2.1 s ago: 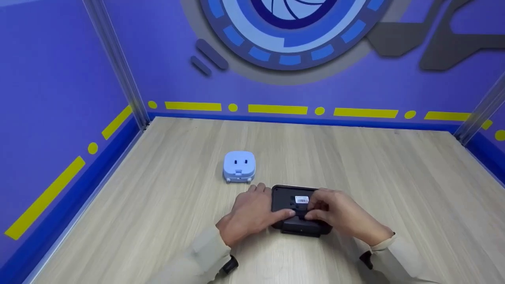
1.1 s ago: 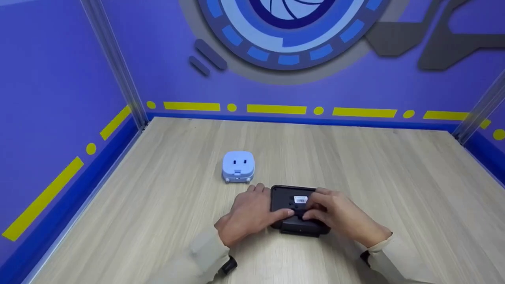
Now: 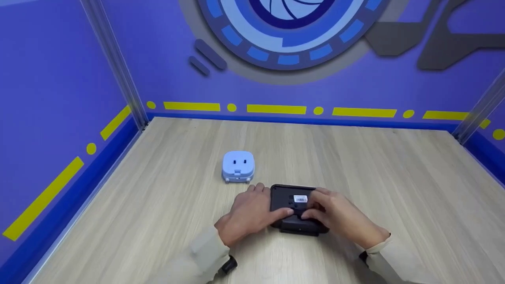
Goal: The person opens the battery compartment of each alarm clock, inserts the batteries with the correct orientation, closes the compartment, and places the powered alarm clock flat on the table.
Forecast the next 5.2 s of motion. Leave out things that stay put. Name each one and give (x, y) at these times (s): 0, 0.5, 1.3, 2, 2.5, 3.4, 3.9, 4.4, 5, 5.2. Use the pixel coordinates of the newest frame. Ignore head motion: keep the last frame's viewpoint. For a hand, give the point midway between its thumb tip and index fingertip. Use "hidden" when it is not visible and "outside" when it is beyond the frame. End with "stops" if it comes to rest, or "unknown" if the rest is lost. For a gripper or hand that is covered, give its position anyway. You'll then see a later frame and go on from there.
right hand: (308, 216) (306, 215) (302, 214) (302, 219) (302, 219) (308, 211) (312, 206) (309, 209) (305, 211) (304, 211)

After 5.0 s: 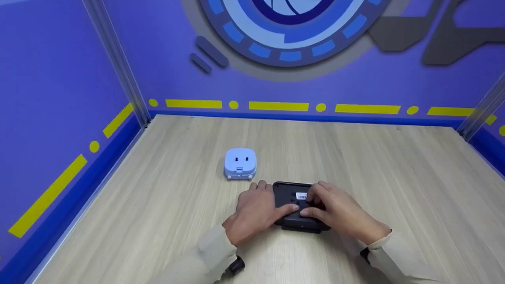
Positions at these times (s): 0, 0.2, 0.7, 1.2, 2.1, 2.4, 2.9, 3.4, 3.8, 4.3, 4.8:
black rectangular alarm clock: (301, 207) (302, 206) (302, 207) (302, 206) (303, 207) (302, 207) (308, 201) (308, 197) stops
left hand: (284, 202) (284, 201) (283, 202) (282, 199) (274, 198) (273, 198) (278, 191) (289, 189) (293, 187) (297, 187) (299, 190)
right hand: (307, 209) (306, 208) (306, 209) (307, 207) (332, 198) (331, 198) (332, 196) (331, 193) (325, 194) (324, 195) (314, 196)

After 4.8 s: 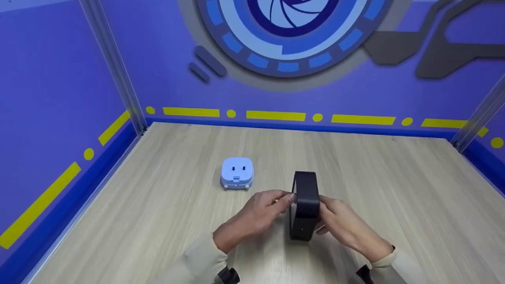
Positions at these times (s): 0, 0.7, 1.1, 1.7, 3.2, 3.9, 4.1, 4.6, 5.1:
black rectangular alarm clock: (305, 206) (305, 207) (304, 207) (309, 207) (310, 211) (304, 214) stops
left hand: (297, 201) (289, 213) (288, 213) (291, 217) (292, 229) (285, 221) (281, 217) stops
right hand: (312, 206) (315, 202) (316, 200) (328, 194) (338, 202) (336, 212) stops

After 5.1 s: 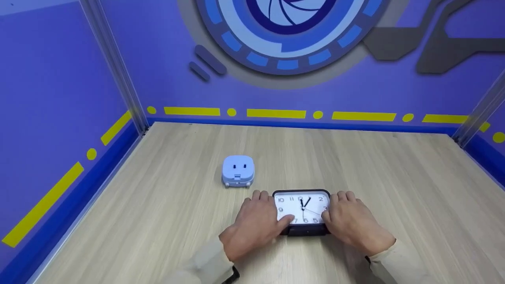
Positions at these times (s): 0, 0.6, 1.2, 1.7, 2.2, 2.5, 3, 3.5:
black rectangular alarm clock: (302, 212) (304, 202) (304, 187) (304, 178) stops
left hand: (281, 211) (283, 203) (285, 187) (288, 179) stops
right hand: (336, 212) (336, 204) (334, 189) (333, 180) stops

